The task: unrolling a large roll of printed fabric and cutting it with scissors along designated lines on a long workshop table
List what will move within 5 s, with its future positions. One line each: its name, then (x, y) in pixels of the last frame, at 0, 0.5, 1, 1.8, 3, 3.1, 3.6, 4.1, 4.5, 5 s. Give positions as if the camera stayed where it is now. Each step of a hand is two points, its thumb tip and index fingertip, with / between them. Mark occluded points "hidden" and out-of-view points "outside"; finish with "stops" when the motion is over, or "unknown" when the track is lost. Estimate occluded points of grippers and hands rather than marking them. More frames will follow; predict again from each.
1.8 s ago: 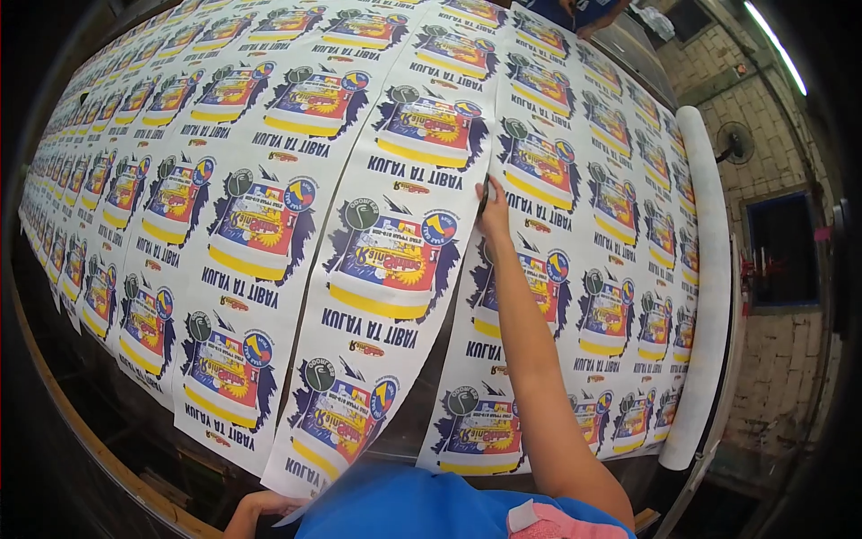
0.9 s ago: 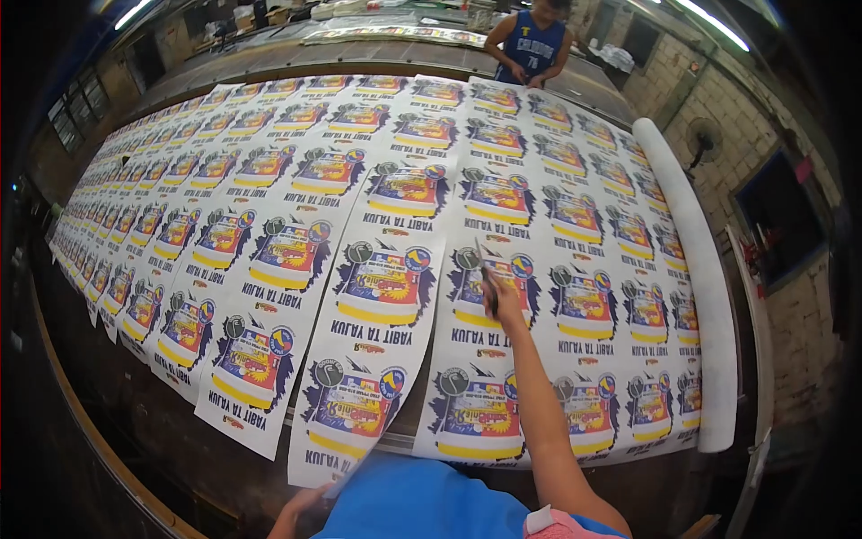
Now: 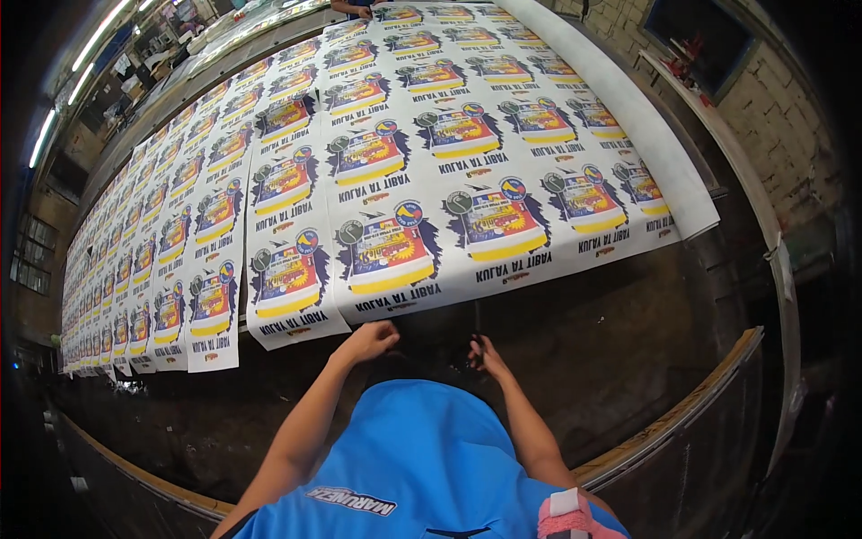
black-handled scissors: (478, 344) (473, 328) (475, 330) (437, 199) (408, 93) (404, 88) (440, 130) (626, 252) (574, 303) (585, 305)
printed fabric strip: (366, 159) (366, 159) (366, 159) (368, 151) (359, 142) (360, 142) (366, 145) (366, 160) (355, 163) (355, 157)
left hand: (397, 340)/(392, 339) (437, 315)/(440, 269) (431, 316)/(444, 285) (416, 282)/(424, 288) (354, 304)/(373, 316) (352, 308)/(370, 320) (337, 248)/(360, 260) (404, 283)/(374, 265) (350, 289)/(311, 290) (328, 288)/(287, 296)
right hand: (473, 340)/(474, 335) (480, 345)/(462, 326) (467, 333)/(469, 311) (429, 200)/(436, 184) (397, 92)/(407, 88) (394, 84)/(402, 82) (437, 130)/(436, 120) (626, 243)/(626, 246) (583, 292)/(568, 296) (592, 308)/(573, 304)

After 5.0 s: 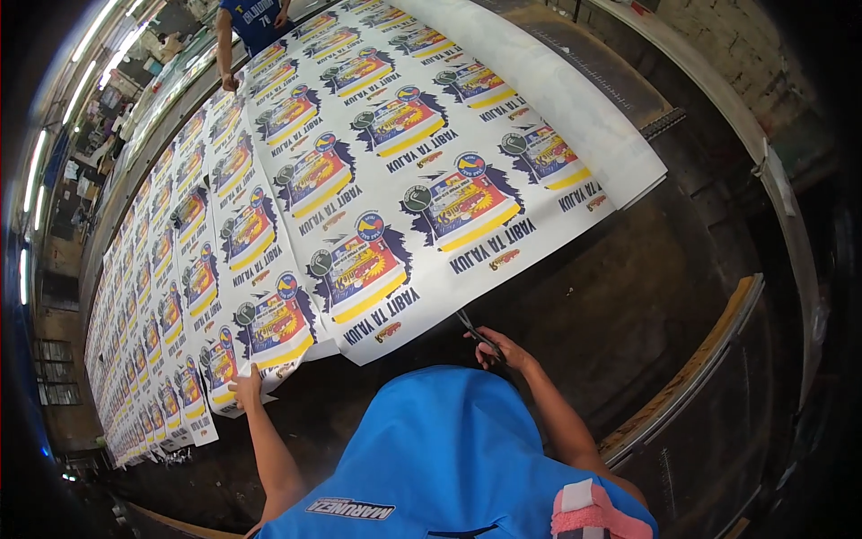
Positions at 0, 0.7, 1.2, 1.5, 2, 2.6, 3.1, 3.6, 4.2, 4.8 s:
black-handled scissors: (478, 337) (459, 327) (452, 311) (431, 269) (396, 203) (364, 140) (339, 104) (386, 120) (584, 251) (565, 282)
printed fabric strip: (315, 178) (315, 178) (315, 178) (315, 178) (315, 178) (311, 175) (309, 175) (299, 167) (316, 176) (316, 176)
left hand: (254, 365)/(229, 379) (389, 339)/(362, 298) (412, 324)/(418, 291) (408, 327)/(419, 292) (397, 317)/(416, 294) (393, 307)/(409, 313) (399, 309)/(415, 319) (374, 260)/(403, 277) (404, 269)/(381, 250) (537, 252)/(518, 213)
right hand: (482, 343)/(468, 336) (457, 337)/(450, 328) (444, 316)/(443, 294) (422, 270)/(422, 249) (389, 209)/(389, 193) (357, 143)/(356, 130) (325, 102)/(334, 98) (382, 123)/(385, 113) (579, 254)/(578, 245) (563, 289)/(555, 278)

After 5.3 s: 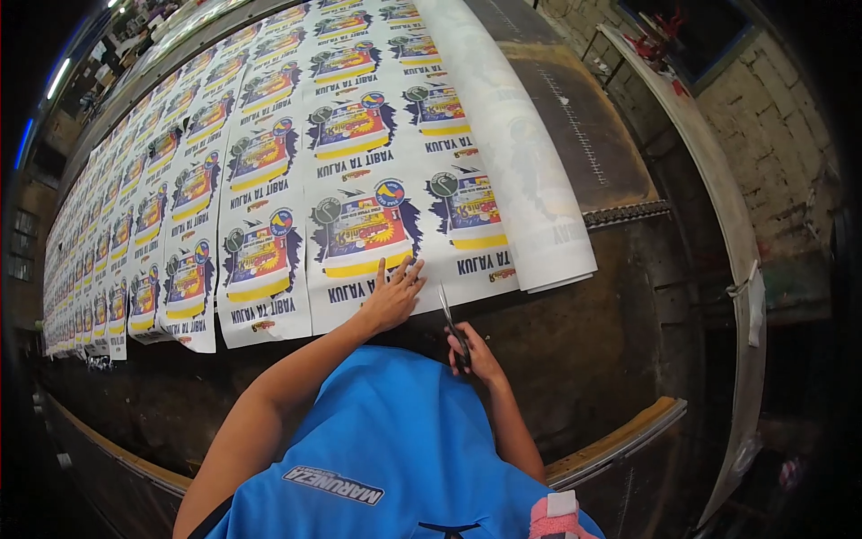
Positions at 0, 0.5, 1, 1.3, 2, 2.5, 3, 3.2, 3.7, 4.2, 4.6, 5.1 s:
black-handled scissors: (454, 333) (446, 322) (448, 317) (453, 325) (447, 277) (438, 246) (415, 160) (408, 134) (397, 82) (392, 51) (404, 67) (435, 158)
left hand: (411, 304)/(424, 271) (412, 317)/(426, 268) (412, 312)/(420, 265) (405, 296)/(424, 268) (398, 303)/(427, 280) (403, 291)/(421, 284) (402, 290)/(421, 289) (407, 290)/(421, 296) (413, 289)/(425, 306) (416, 281)/(430, 296) (423, 276)/(433, 292) (432, 276)/(438, 285)
right hand: (448, 340)/(447, 335) (438, 324)/(441, 326) (442, 323)/(442, 316) (446, 330)/(451, 319) (442, 282)/(447, 275) (431, 251)/(440, 234) (408, 163)/(413, 153) (402, 138)/(407, 128) (389, 82)/(397, 78) (383, 48)/(393, 49) (401, 68)/(409, 62) (445, 166)/(448, 155)

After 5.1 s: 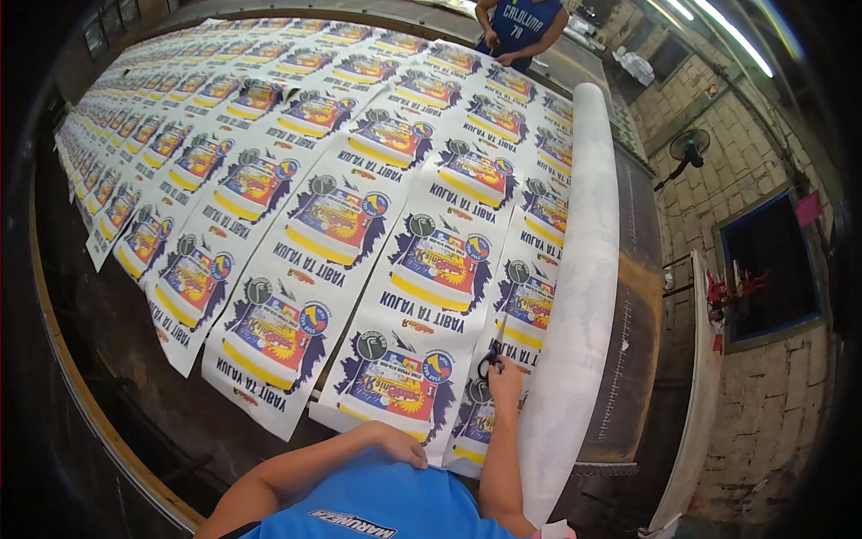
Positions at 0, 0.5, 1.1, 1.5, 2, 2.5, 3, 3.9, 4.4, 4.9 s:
left hand: (425, 469)/(423, 466) (412, 490)/(413, 472) (183, 476)/(162, 475) (213, 500)/(197, 493) (165, 484)/(144, 481) (164, 486)/(145, 482) (164, 491)/(145, 485) unknown
right hand: (496, 365)/(506, 354) (547, 396)/(585, 374) (563, 415)/(595, 401) (545, 462)/(582, 452) (534, 471)/(577, 462) (530, 445)/(586, 437) (544, 424)/(593, 420) stops

